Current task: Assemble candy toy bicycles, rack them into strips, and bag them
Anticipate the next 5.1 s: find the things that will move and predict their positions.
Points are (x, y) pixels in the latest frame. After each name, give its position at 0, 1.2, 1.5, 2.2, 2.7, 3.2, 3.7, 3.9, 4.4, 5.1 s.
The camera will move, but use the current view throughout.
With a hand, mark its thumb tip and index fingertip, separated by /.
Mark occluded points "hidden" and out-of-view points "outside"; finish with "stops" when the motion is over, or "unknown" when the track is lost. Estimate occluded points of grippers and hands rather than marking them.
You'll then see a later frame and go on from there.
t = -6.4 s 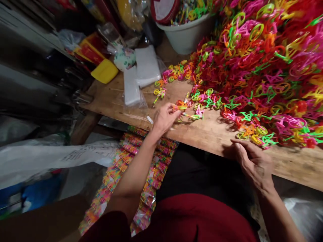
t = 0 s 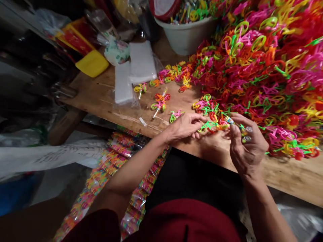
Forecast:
orange toy bicycle with lime wheels: (221, 125) (220, 127) (223, 131) (205, 130) (210, 141) (211, 143) (215, 148) (216, 147) (202, 142) (201, 140)
green toy bicycle with lime wheels: (208, 126) (225, 120) (225, 114) (213, 114) (219, 119) (224, 123) (232, 126) (233, 125) (225, 128) (217, 127)
bunch of wrapped candy sticks: hidden (246, 115) (243, 111) (248, 120) (238, 125) (236, 129) (242, 130) (240, 131) (236, 130) (230, 128)
left hand: (200, 125)/(209, 123) (220, 126)/(219, 121) (223, 126)/(224, 121) (211, 122)/(209, 118) (220, 126)/(218, 126) (224, 130)/(219, 132) (227, 130)/(222, 133) (227, 130)/(221, 134) (221, 135)/(211, 134) (218, 129)/(210, 127)

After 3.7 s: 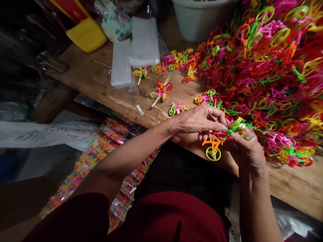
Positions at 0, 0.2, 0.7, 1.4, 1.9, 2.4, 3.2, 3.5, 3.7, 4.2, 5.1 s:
orange toy bicycle with lime wheels: (213, 146) (214, 145) (201, 138) (200, 136) (204, 137) (193, 119) (212, 125) (216, 127) (211, 131) (212, 134) (212, 148)
green toy bicycle with lime wheels: (235, 126) (235, 125) (226, 127) (219, 126) (223, 120) (213, 127) hidden hidden hidden (208, 122) (208, 122)
bunch of wrapped candy sticks: (245, 132) (243, 133) (238, 131) (233, 128) (237, 124) (224, 130) (228, 131) (228, 134) (228, 135) (230, 140) (225, 154)
left hand: (230, 129)/(224, 132) (231, 130)/(223, 133) (224, 134)/(213, 131) (221, 127)/(212, 124) (221, 124)/(214, 124) (196, 96)/(199, 103) (215, 121)/(217, 112) (219, 123)/(218, 124) (213, 124)/(212, 127) (215, 127)/(214, 129) (219, 142)/(218, 141)
right hand: (228, 133)/(232, 132) (228, 132)/(231, 132) (223, 134)/(227, 132) (217, 132)/(225, 131) (220, 128)/(225, 127) (218, 130)/(215, 132) (210, 129)/(212, 128) (214, 131)/(214, 131) (221, 135)/(220, 130) (221, 135)/(216, 132) (221, 151)/(218, 146)

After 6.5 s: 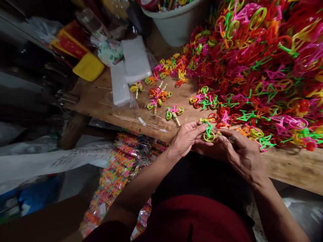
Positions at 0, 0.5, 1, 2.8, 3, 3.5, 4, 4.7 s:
green toy bicycle with lime wheels: (208, 132) (213, 138) (219, 140) (156, 104) stops
pink toy bicycle with yellow and lime wheels: (199, 97) (199, 97) (199, 97) (196, 94) (199, 106) (214, 120) (221, 133) (221, 139)
bunch of wrapped candy sticks: (227, 138) (242, 144) (232, 139) hidden hidden (227, 131) (233, 133) (228, 137)
left hand: (213, 125)/(210, 128) (212, 133)/(214, 135) (220, 134)/(220, 134) (195, 100)/(196, 99) (203, 111)/(206, 107) (214, 117)/(217, 116) (224, 134)/(223, 131) (225, 139)/(224, 136)
right hand: (221, 139)/(216, 133) (231, 140)/(234, 137) (230, 138)/(225, 134) (219, 138)/(216, 135) (223, 128)/(219, 120) (220, 131)/(218, 125) (237, 133)/(235, 130) (233, 141)/(229, 135)

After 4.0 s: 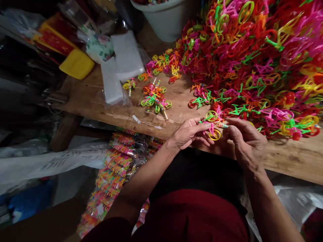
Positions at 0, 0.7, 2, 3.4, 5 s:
pink toy bicycle with yellow and lime wheels: (213, 127) (213, 132) (223, 146) (224, 150) (147, 96)
bunch of wrapped candy sticks: (224, 126) (220, 130) (231, 144) (238, 151) hidden
left hand: (216, 127)/(215, 125) (217, 132)/(216, 130) (228, 141)/(222, 141) (231, 149)/(223, 146) unknown
right hand: (228, 126)/(227, 123) (224, 134)/(221, 128) (230, 146)/(229, 138) (232, 154)/(228, 150) outside

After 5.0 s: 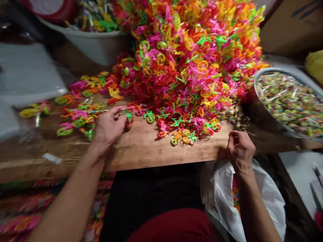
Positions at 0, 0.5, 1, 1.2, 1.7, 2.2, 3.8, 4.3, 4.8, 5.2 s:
green toy bicycle with red wheels: hidden (153, 122) (158, 136) (151, 142) (157, 146) (162, 153) (67, 111) stops
yellow toy bicycle with red wheels: (114, 96) (114, 96) (114, 96) (114, 96) (114, 96) (114, 96) (111, 92) (128, 114) (146, 121) (152, 129)
wrapped candy stick: hidden hidden (183, 128) (158, 137) (160, 140) (163, 148) hidden hidden hidden hidden
right hand: (231, 135)/(228, 134) (230, 114)/(229, 114) (181, 137)/(179, 133) (160, 139)/(153, 139) (161, 142)/(159, 140) (168, 151)/(162, 149) (217, 131)/(213, 122) unknown

